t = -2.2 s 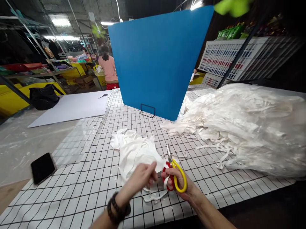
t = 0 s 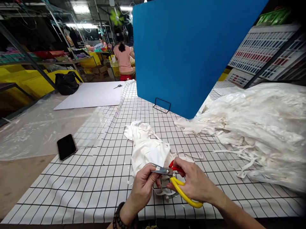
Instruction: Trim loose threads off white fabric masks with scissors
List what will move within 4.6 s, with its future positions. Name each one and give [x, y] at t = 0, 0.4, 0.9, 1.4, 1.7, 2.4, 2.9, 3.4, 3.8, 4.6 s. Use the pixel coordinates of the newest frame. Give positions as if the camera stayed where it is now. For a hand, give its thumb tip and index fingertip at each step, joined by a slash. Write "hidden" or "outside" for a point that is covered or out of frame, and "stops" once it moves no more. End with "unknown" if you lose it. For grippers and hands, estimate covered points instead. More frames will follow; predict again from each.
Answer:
scissors with yellow and red handles: [176, 178] [176, 179] [177, 180] [191, 156] [185, 158] [187, 151] [178, 165] [183, 174] [192, 183] [190, 185]
white fabric mask with ties: [150, 156] [150, 157] [151, 156] [138, 143] [138, 137] stops
white fabric mask with ties: [183, 160] [183, 160] [183, 160] [183, 160] [183, 160] [177, 160] [174, 161] [182, 160] [187, 158] [186, 158]
left hand: [158, 172]/[161, 176] [159, 172]/[162, 177] [159, 173]/[163, 179] [127, 119]/[129, 122] [155, 145]/[151, 140] [165, 161]/[168, 166] [153, 175]/[149, 182] [169, 174]/[170, 179] [173, 169]/[173, 175] [175, 173]/[176, 179]
right hand: [168, 187]/[177, 175] [169, 185]/[180, 177] [170, 185]/[182, 180] [184, 160]/[192, 158] [182, 161]/[186, 158] [179, 155]/[184, 150] [174, 169]/[178, 164] [175, 174]/[181, 171] [184, 189]/[193, 181] [183, 188]/[193, 183]

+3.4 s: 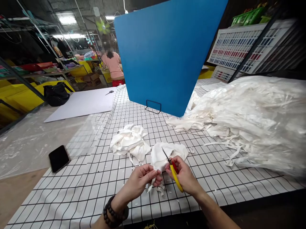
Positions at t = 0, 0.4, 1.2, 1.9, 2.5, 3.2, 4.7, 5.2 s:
scissors with yellow and red handles: [173, 169] [180, 177] [178, 178] [182, 178] [192, 146] [199, 139] [181, 164] [179, 164]
white fabric mask with ties: [167, 155] [169, 153] [169, 153] [169, 153] [168, 157] [170, 148] [167, 146] [166, 144]
left hand: [157, 171]/[159, 175] [161, 165]/[162, 171] [163, 169]/[165, 174] [163, 168]/[164, 174] [142, 159]/[144, 167] [148, 131]/[147, 133] [165, 161]/[168, 167] [167, 159]/[169, 166]
right hand: [165, 171]/[171, 167] [173, 183]/[181, 174] [172, 182]/[181, 176] [174, 177]/[185, 175] [188, 146]/[193, 144] [191, 138]/[199, 138] [176, 165]/[180, 162] [171, 163]/[177, 159]

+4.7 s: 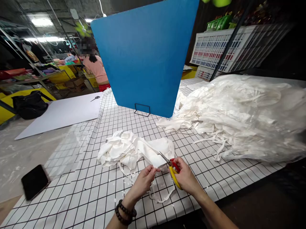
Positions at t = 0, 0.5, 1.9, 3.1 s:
scissors with yellow and red handles: [172, 168] [170, 168] [176, 177] [178, 171]
left hand: [156, 167]/[160, 172] [157, 165]/[160, 172] [160, 168]/[162, 174] [151, 160]/[153, 165]
right hand: [168, 169]/[172, 166] [163, 168]/[168, 163] [169, 182]/[177, 174] [171, 172]/[181, 171]

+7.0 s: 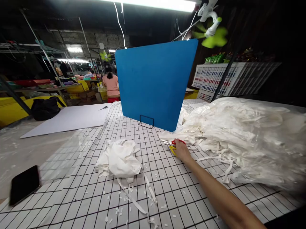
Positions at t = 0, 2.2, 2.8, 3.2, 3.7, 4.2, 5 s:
scissors with yellow and red handles: [173, 145] [200, 181] [189, 161] [185, 150] [159, 150] [174, 195] [184, 215]
white fabric mask with ties: hidden [185, 197] [173, 194] [181, 184] [156, 175] [150, 177] [152, 178]
white fabric mask with ties: hidden [196, 219] [183, 228] stops
right hand: [174, 150]/[173, 144] [195, 184]/[199, 180] [183, 165]/[187, 161] [184, 155]/[187, 152] [158, 155]/[161, 151] [164, 198]/[173, 192] [177, 228]/[184, 208]

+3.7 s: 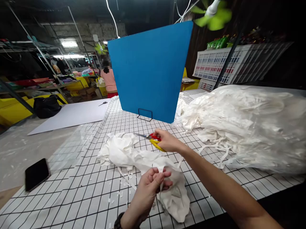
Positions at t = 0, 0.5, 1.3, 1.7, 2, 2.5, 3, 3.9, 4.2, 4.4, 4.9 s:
scissors with yellow and red handles: [153, 139] [166, 178] [174, 194] [174, 195] [175, 196] [178, 191] [166, 175] [173, 180] [179, 176] [185, 187] [179, 185]
white fabric mask with ties: [149, 162] [145, 163] [147, 165] [147, 164] [147, 165] [147, 166] [145, 174] [157, 172] [159, 173] [162, 176] [162, 171]
left hand: [165, 171]/[163, 171] [153, 185]/[158, 194] [156, 185]/[160, 193] [157, 185]/[160, 194] [157, 186]/[162, 194] [158, 193]/[161, 202] [131, 159]/[134, 150] [155, 178]/[160, 183] [159, 175]/[165, 182] [159, 173]/[164, 178] [161, 179]/[165, 184]
right hand: [152, 144]/[155, 140] [157, 181]/[166, 176] [168, 205]/[175, 189] [168, 202]/[175, 190] [168, 203]/[177, 194] [171, 193]/[184, 189] [160, 177]/[166, 176] [158, 182]/[166, 176] [168, 181]/[176, 176] [175, 196]/[183, 183] [173, 191]/[181, 183]

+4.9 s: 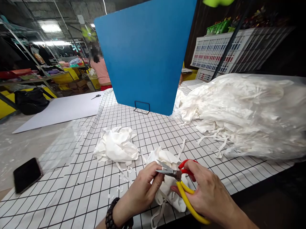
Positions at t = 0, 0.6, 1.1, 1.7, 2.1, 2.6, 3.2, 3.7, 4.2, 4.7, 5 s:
scissors with yellow and red handles: [182, 179] [182, 181] [181, 183] [194, 164] [190, 166] [167, 171] [204, 150] [206, 148] [163, 116] [170, 170] [177, 170]
white fabric mask with ties: [164, 167] [163, 166] [163, 166] [163, 171] [116, 143] [115, 149] stops
white fabric mask with ties: [176, 199] [176, 199] [176, 199] [176, 199] [176, 199] [153, 177] [163, 171] [169, 176] [169, 153] [156, 152] [155, 155]
left hand: [163, 174]/[167, 180] [162, 175]/[166, 182] [163, 175]/[164, 184] [156, 167]/[161, 173] [79, 100]/[86, 101] [145, 173]/[144, 160] [140, 188]/[141, 187] [155, 158]/[156, 156] [165, 171]/[164, 176] [158, 174]/[161, 181] [159, 174]/[165, 180]
right hand: [175, 185]/[184, 177] [174, 187]/[183, 179] [173, 188]/[186, 182] [185, 171]/[194, 168] [183, 170]/[190, 165] [166, 175]/[170, 170] [194, 152]/[199, 145] [198, 149]/[206, 145] [162, 120]/[165, 116] [160, 178]/[167, 169] [169, 177]/[175, 170]

